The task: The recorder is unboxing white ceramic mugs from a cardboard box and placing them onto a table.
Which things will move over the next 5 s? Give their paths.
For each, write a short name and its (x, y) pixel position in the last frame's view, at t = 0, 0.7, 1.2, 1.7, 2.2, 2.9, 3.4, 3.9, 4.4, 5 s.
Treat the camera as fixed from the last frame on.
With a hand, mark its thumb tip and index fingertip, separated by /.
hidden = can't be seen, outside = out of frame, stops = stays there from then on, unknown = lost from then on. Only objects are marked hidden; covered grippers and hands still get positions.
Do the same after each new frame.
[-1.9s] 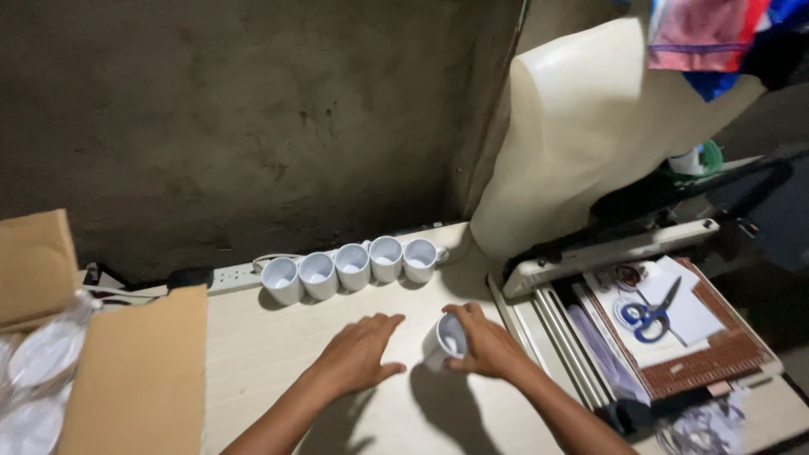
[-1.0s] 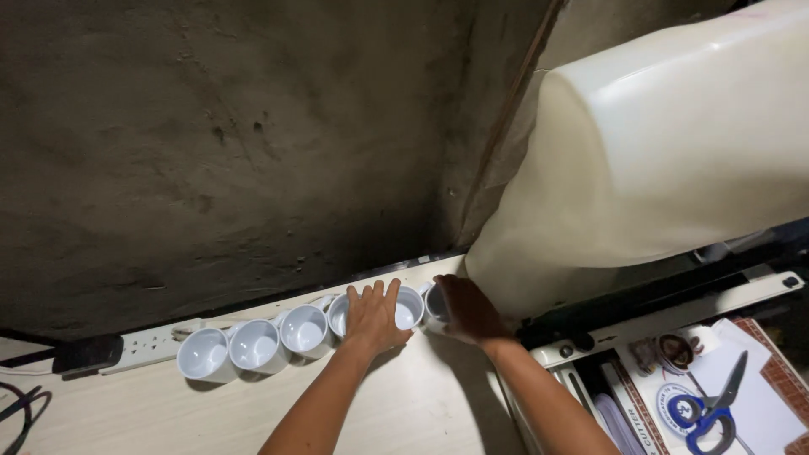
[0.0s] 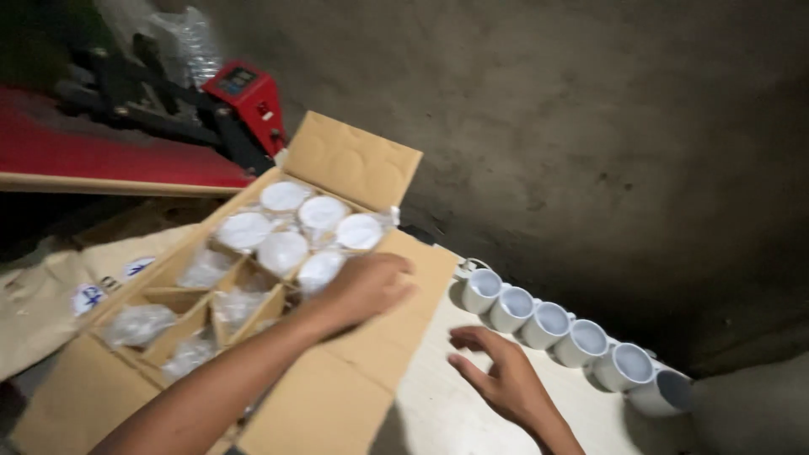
white ceramic mug: (321, 272) (328, 279) (295, 237) (257, 220) (269, 223) (268, 228) (276, 240) (359, 225) (364, 273) (359, 374)
clear plastic bag: (321, 272) (328, 279) (291, 239) (258, 223) (263, 228) (270, 260) (267, 255) (324, 254) (323, 274) (323, 298)
left hand: (410, 288)/(407, 270) (294, 255)/(297, 248) (290, 236)/(295, 236) (204, 201)/(270, 203) (216, 205)/(277, 207) (216, 207)/(279, 211) (250, 221)/(292, 221) (297, 257)/(309, 249) (339, 320)/(343, 312) (327, 429)/(384, 331)
right hand: (452, 357)/(451, 331) (317, 284)/(345, 256) (281, 259)/(322, 208) (274, 250)/(295, 231) (294, 278)/(295, 275) (299, 273)/(304, 280) (296, 231)/(300, 239) (392, 237)/(383, 239) (410, 299)/(392, 301) (383, 405)/(412, 369)

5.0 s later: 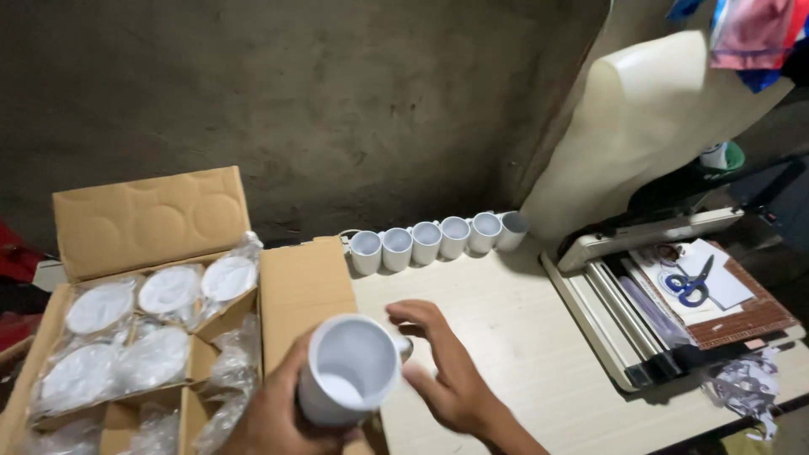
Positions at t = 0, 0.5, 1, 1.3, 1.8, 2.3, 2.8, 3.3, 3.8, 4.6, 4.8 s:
white ceramic mug: (350, 372) (456, 349) (385, 294) (378, 295) (374, 284) (382, 280) (382, 269) hidden hidden hidden hidden
white ceramic mug: (154, 359) (154, 359) (154, 359) (154, 359) (154, 359) (154, 359) (154, 359) (154, 359) (154, 359) (159, 366) (131, 361)
clear plastic bag: (154, 359) (154, 359) (154, 359) (154, 359) (154, 359) (154, 359) (154, 359) (154, 359) (154, 359) (157, 367) (125, 364)
left hand: (362, 431)/(341, 325) (436, 365)/(428, 316) (397, 280)/(387, 262) (393, 272)/(384, 261) (312, 293)/(301, 278) (154, 357)/(143, 346) (176, 360)/(163, 348) (94, 348)/(100, 338) (100, 353)/(109, 342) (89, 355)/(99, 345) (86, 357)/(83, 348)
right hand: (399, 364)/(394, 325) (469, 380)/(440, 319) (393, 305)/(377, 279) (375, 298)/(364, 275) (386, 296)/(365, 277) (383, 303)/(381, 292) (381, 284)/(376, 290) (262, 228)/(248, 211) (225, 356)/(221, 329) (181, 390)/(152, 340) (162, 394)/(124, 329)

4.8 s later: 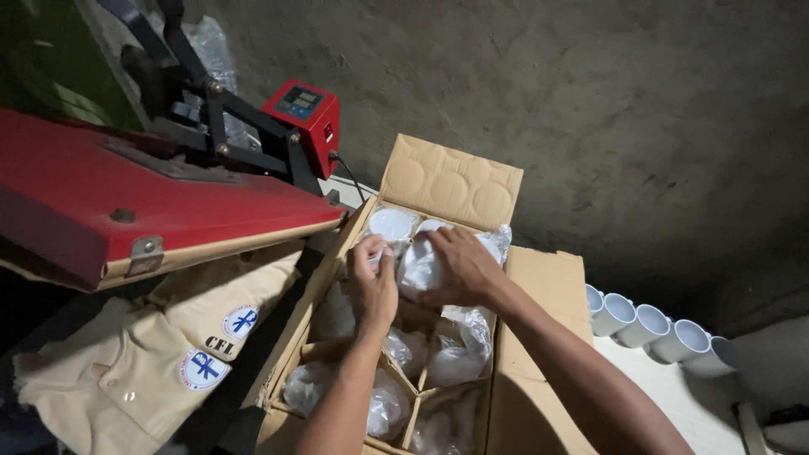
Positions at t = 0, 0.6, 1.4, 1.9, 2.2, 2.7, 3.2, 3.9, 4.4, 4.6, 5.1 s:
white ceramic mug: (422, 269) (413, 266) (418, 275) (438, 262) (451, 262) (427, 261) (427, 273) (417, 269) (435, 279) (439, 287) (481, 264)
clear plastic bag: (420, 269) (413, 276) (421, 280) (430, 267) (448, 259) (427, 261) (430, 267) (419, 274) (422, 284) (424, 285) (451, 306)
left hand: (387, 249)/(382, 242) (369, 242)/(414, 240) (373, 244)/(405, 230) (371, 248)/(403, 257) (408, 256)/(410, 241) (399, 255)/(425, 242) (386, 260)/(416, 256) (361, 248)/(405, 237) (379, 252)/(408, 254) (372, 251)/(391, 254) (440, 303)/(438, 294)
right hand: (425, 305)/(419, 244) (446, 262)/(445, 253) (443, 258)/(450, 274) (478, 260)/(480, 282) (501, 253)/(481, 265) (465, 229)/(457, 224) (476, 252)/(477, 242) (509, 240)/(507, 222) (447, 272)/(461, 276) (475, 262)/(463, 261) (480, 277)/(483, 256)

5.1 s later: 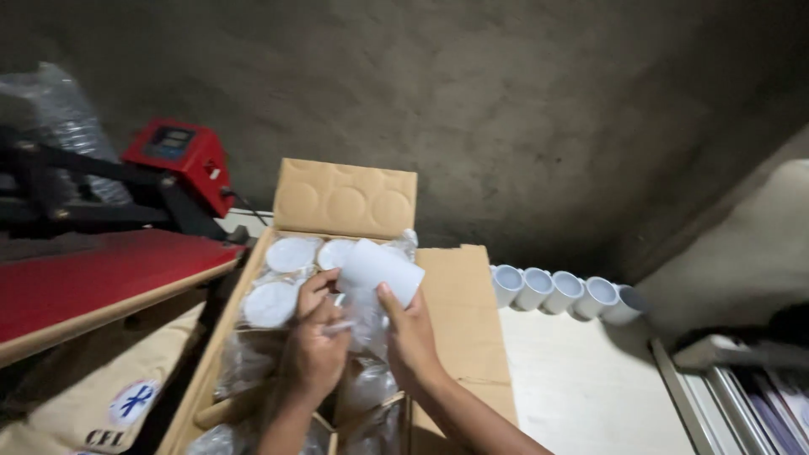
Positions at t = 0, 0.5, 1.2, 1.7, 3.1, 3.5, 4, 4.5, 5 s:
white ceramic mug: hidden (519, 291) (476, 296) (463, 306) (484, 297) stops
white ceramic mug: (380, 274) (527, 249) (513, 324) (500, 316) (501, 303) stops
white ceramic mug: (269, 306) (269, 306) (269, 306) (269, 306) (269, 306) (269, 306) (273, 293) (273, 292) (287, 273)
clear plastic bag: (360, 322) (402, 325) (510, 312) (510, 312) (349, 297) (338, 302) (325, 309) stops
clear plastic bag: (269, 306) (269, 306) (269, 306) (269, 306) (269, 306) (269, 306) (267, 294) (262, 287) (283, 274)
left hand: (352, 321)/(346, 313) (371, 315)/(382, 323) (489, 308)/(485, 306) (474, 316)/(473, 319) (303, 271)/(298, 268) (263, 285)/(264, 284) (251, 280)/(250, 278) (243, 277)/(242, 275) (265, 284)/(306, 275)
right hand: (384, 286)/(387, 265) (560, 266)/(549, 247) (545, 329)/(541, 330) (528, 312)/(528, 315) (365, 297)/(364, 278) (310, 329)/(318, 323) (276, 299)/(279, 276) (266, 301)/(277, 263) (303, 299)/(328, 270)

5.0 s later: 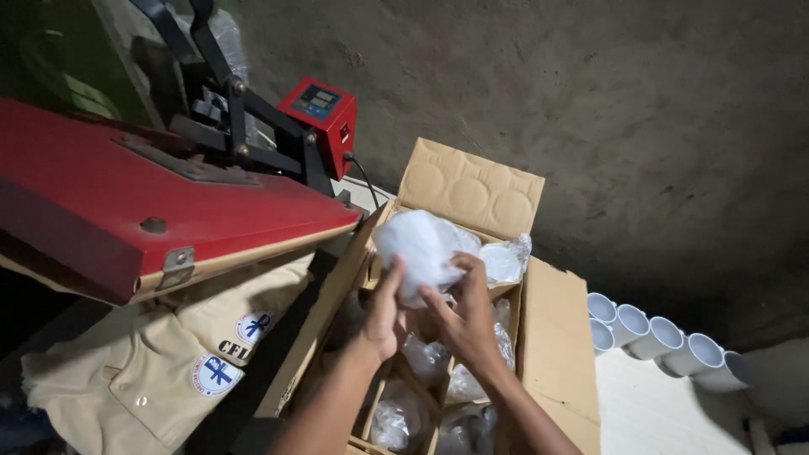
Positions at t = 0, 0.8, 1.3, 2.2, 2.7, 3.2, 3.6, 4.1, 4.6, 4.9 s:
white ceramic mug: (417, 255) (433, 282) (409, 272) (446, 255) (470, 235) (523, 292) (590, 362) (757, 437) (647, 368) (634, 353)
clear plastic bag: (417, 255) (434, 282) (411, 277) (421, 281) (397, 273) (390, 267) (381, 275) stops
left hand: (394, 260)/(423, 259) (387, 259)/(425, 254) (358, 256)/(405, 236) (364, 256)/(368, 253) (378, 281)/(387, 267) (418, 279)/(391, 291) (582, 407)/(584, 320) outside/(753, 402) (607, 365)/(606, 327) (595, 358)/(598, 324)
right hand: (430, 285)/(456, 261) (477, 272)/(485, 239) (453, 333)/(436, 319) (485, 248)/(480, 245) (490, 240)/(489, 244) (552, 306)/(552, 308) (617, 398)/(618, 395) outside/(772, 405) (649, 389)/(643, 346) (633, 376)/(634, 334)

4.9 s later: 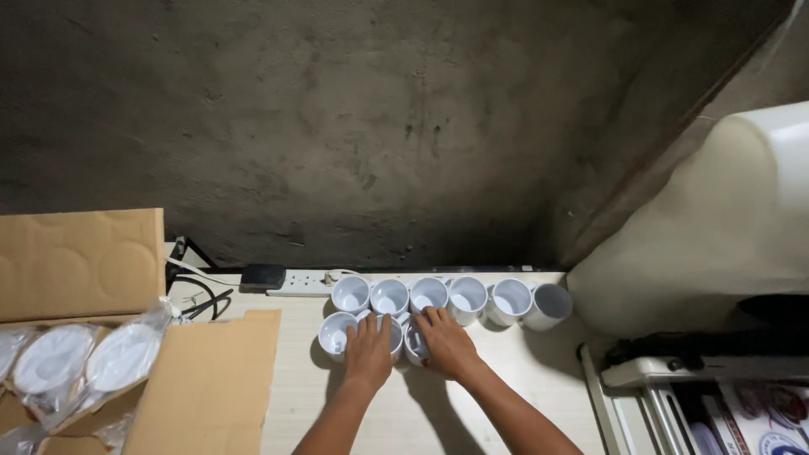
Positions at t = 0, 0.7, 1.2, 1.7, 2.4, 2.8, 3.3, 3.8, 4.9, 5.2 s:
white ceramic mug: (420, 339) (403, 345) stops
white ceramic mug: (123, 358) (123, 358) (111, 354) (162, 324) (6, 399) outside (2, 419) (16, 347) (241, 423) outside
clear plastic bag: (125, 355) (125, 355) (102, 358) (148, 330) outside outside outside outside (124, 331) (62, 369)
left hand: (393, 354)/(386, 314) (287, 310)/(274, 281) (66, 378)/(50, 365) (39, 369)/(47, 355) outside/(52, 358) outside outside/(46, 360) (6, 373)/(1, 372) (174, 332)/(167, 338) outside/(294, 414)
right hand: (425, 366)/(416, 315) (359, 339)/(366, 307) (92, 379)/(105, 320) (163, 337)/(154, 289) outside/(15, 396) outside outside/(1, 394) (39, 365)/(62, 349) outside/(276, 441) outside

